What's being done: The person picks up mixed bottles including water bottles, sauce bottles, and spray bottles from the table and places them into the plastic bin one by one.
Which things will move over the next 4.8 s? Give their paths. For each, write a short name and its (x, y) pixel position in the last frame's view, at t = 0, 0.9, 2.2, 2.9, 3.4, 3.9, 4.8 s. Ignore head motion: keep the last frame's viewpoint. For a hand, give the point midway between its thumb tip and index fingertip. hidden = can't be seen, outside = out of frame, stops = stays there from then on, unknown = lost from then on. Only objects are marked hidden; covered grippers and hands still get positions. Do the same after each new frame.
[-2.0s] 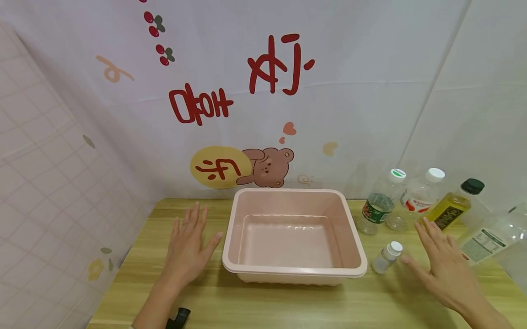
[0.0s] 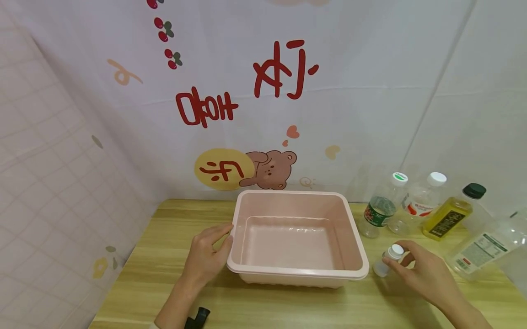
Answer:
small white-capped bottle: (389, 260) (394, 248) (376, 206) (342, 185) (322, 180) (301, 181) (275, 193)
right hand: (391, 257) (400, 243) (383, 201) (348, 179) (327, 173) (304, 174) (274, 189)

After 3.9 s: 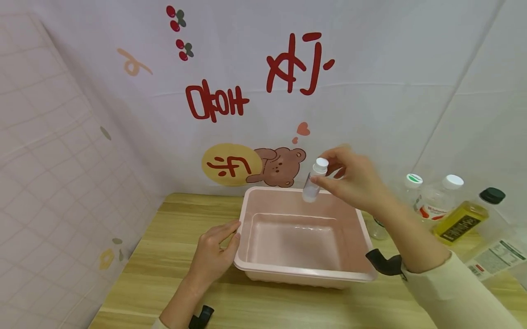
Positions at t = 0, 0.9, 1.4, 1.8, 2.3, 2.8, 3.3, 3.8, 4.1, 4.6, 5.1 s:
small white-capped bottle: (315, 180) (286, 192) (273, 207) (271, 218) (265, 222) stops
right hand: (317, 173) (285, 188) (271, 202) (272, 215) (267, 219) (269, 214) (273, 202) (286, 191) (301, 190) (333, 190) (362, 190)

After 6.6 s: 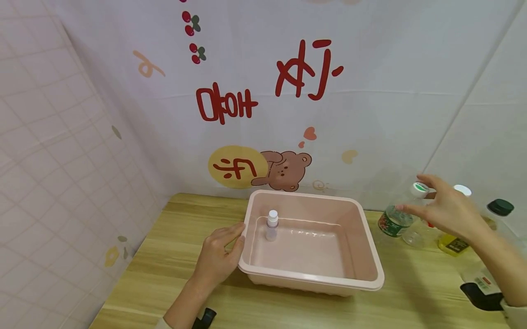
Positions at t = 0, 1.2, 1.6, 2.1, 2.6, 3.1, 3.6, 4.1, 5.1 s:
green-label water bottle: (399, 218) (401, 215) (408, 209) (418, 197) (419, 187) (410, 177) (391, 176) (365, 178) (317, 195)
right hand: (411, 190) (416, 201) (424, 193) (436, 177) (439, 168) (434, 161) (414, 160) (385, 162) (325, 178)

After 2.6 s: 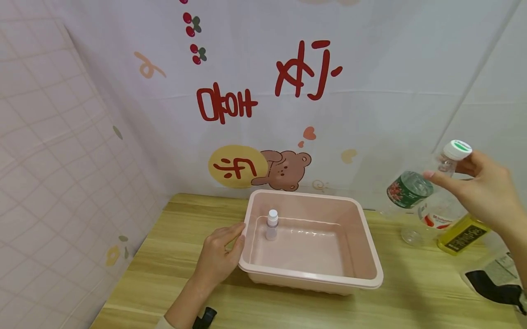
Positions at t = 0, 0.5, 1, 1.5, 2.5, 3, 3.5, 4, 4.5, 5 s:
green-label water bottle: (416, 185) (408, 176) (389, 174) (363, 177) (316, 194) (310, 204) (304, 209) (299, 216) stops
right hand: (437, 167) (432, 160) (412, 159) (384, 161) (324, 177) (313, 187) (307, 194) (301, 202) (302, 204) (308, 195)

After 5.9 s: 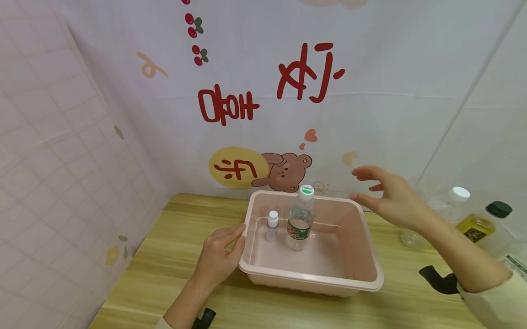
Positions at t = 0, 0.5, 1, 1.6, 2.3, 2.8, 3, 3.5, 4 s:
right hand: (355, 184) (394, 183) (425, 189) (453, 187) (459, 199) (455, 206) (454, 208) (452, 211) (458, 206)

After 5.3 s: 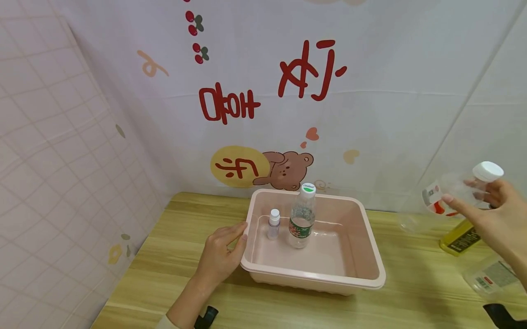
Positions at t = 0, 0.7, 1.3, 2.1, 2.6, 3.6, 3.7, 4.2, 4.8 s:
red-label clear water bottle: (444, 196) (440, 187) (423, 179) (386, 183) (366, 192) (342, 215) (342, 215) (337, 219) (335, 219)
right hand: (466, 186) (463, 180) (448, 173) (403, 180) (378, 189) (348, 209) (347, 209) (343, 211) (341, 211)

